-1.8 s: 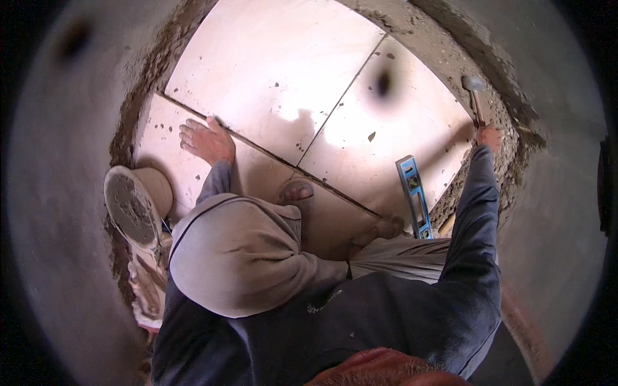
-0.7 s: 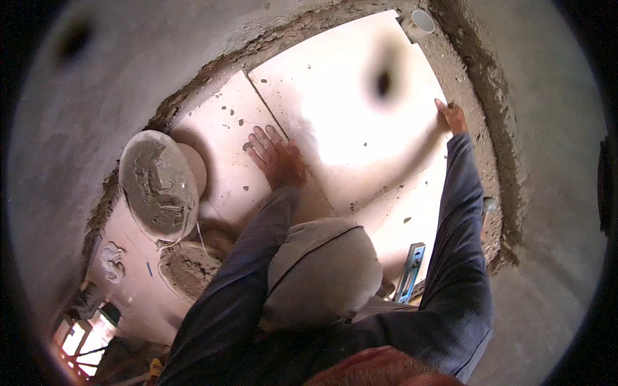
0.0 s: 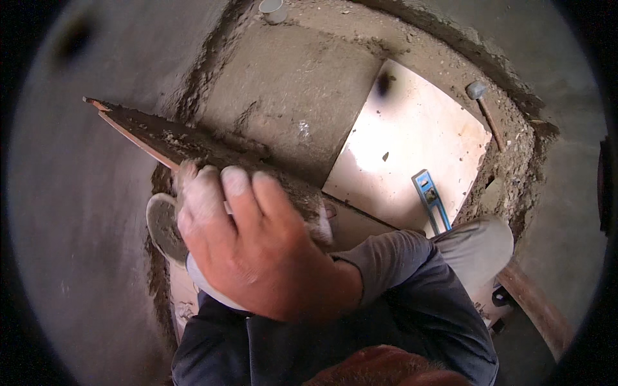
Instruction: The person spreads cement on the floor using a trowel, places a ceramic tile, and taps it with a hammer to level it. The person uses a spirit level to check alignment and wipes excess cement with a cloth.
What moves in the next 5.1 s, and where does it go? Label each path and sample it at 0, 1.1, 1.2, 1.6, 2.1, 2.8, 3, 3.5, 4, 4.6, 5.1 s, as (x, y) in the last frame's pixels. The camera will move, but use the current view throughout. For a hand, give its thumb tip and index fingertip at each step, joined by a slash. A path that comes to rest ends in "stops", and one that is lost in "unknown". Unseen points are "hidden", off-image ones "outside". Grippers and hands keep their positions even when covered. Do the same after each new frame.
large cream ceramic tile with notched corner: (198, 154) (346, 28) (373, 10) (413, 27) (427, 10) stops
steel trowel with wooden handle: (492, 196) (492, 196) (492, 196) (492, 196) (492, 196) (492, 196) (431, 91) (264, 105) (269, 133) (247, 129) (262, 140)
right hand: (197, 222)/(195, 174) (551, 60)/(535, 49) unknown

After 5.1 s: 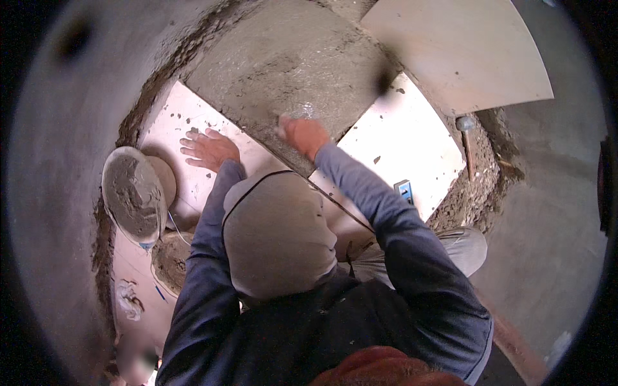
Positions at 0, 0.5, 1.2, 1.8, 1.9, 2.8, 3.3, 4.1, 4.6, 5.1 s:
steel trowel with wooden handle: (266, 116) (344, 67) (353, 99) (313, 136) (307, 151) (307, 141) (307, 42) (306, 10) (248, 79) (296, 31)
right hand: (282, 133)/(292, 124) (349, 90)/(355, 92) (357, 100)/(364, 95) (328, 173)/(331, 162) (328, 177)/(331, 167) (323, 167)/(328, 160) (322, 61)/(330, 56) (308, 31)/(312, 35) (265, 106)/(272, 97) (313, 38)/(324, 39)

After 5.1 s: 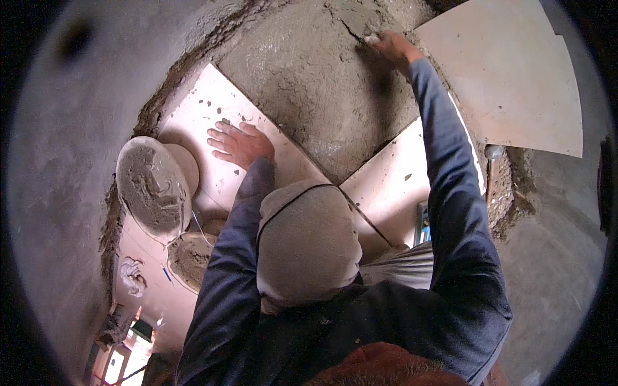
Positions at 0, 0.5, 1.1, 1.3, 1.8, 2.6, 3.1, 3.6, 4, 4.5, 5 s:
steel trowel with wooden handle: (353, 31) (314, 47) (269, 67) (258, 62) (340, 129) (348, 162) (337, 144) (425, 80) (395, 61) (386, 99) (404, 36)
right hand: (367, 39)/(375, 41) (323, 78)/(329, 74) (305, 74)/(298, 65) (286, 64)/(279, 59) (368, 147)/(370, 132) (366, 179)/(365, 171) (355, 161)/(357, 156) (426, 99)/(430, 101) (396, 66)/(381, 70) (403, 108)/(412, 106) (405, 35)/(398, 46)

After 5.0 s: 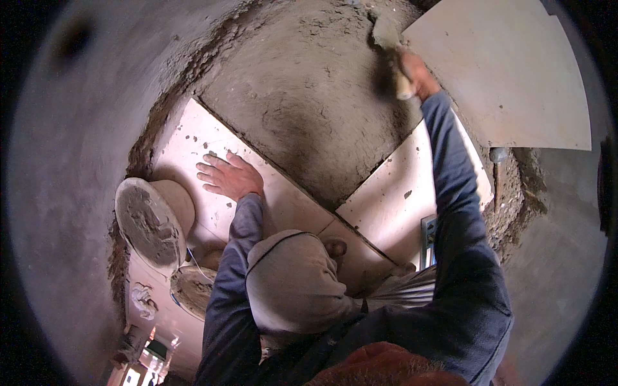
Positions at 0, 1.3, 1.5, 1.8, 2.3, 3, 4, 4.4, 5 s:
steel trowel with wooden handle: (389, 43) (286, 48) (286, 62) (264, 63) (289, 46) (262, 116) (304, 100) (285, 74) (351, 42)
right hand: (390, 42)/(384, 55) (297, 50)/(298, 68) (301, 61)/(308, 75) (276, 62)/(277, 79) (309, 55)/(313, 52) (274, 117)/(292, 111) (327, 111)/(336, 108) (312, 84)/(316, 82) (365, 54)/(369, 54)

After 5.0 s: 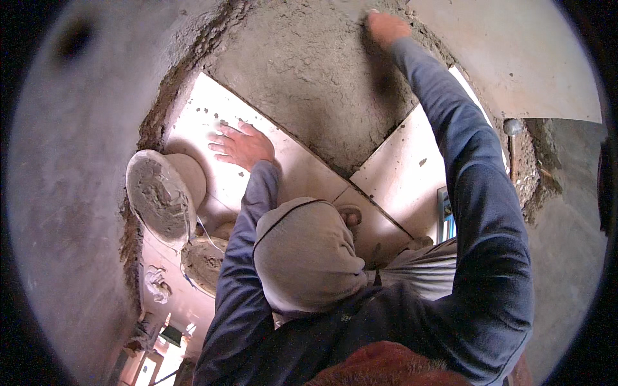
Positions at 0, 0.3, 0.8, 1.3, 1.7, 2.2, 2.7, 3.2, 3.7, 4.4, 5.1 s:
steel trowel with wooden handle: (357, 14) (365, 27) (400, 53) (426, 74) (410, 84) (358, 139) (443, 69) (395, 94) (340, 71) (333, 152) (333, 88)
right hand: (372, 24)/(376, 25) (358, 39)/(359, 40) (402, 57)/(393, 64) (449, 94)/(454, 89) (419, 109)/(419, 106) (385, 158)/(390, 148) (445, 84)/(449, 76) (404, 111)/(400, 124) (359, 75)/(362, 69) (343, 175)/(348, 171) (346, 104)/(350, 101)

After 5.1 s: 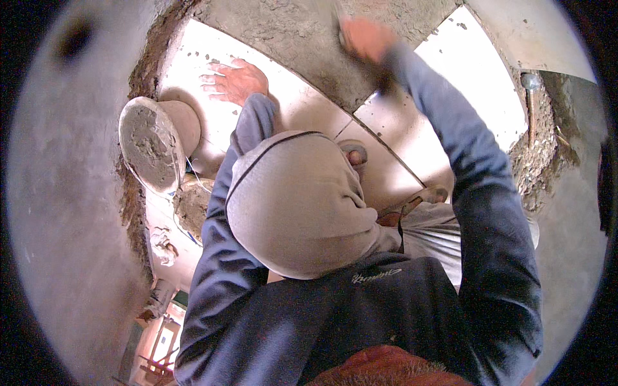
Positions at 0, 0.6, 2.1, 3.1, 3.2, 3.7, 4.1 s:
steel trowel with wooden handle: (330, 19) (336, 52) (368, 82) outside outside outside outside
right hand: (345, 34)/(350, 32) (383, 67)/(381, 61) (420, 75)/(419, 70) outside outside outside outside

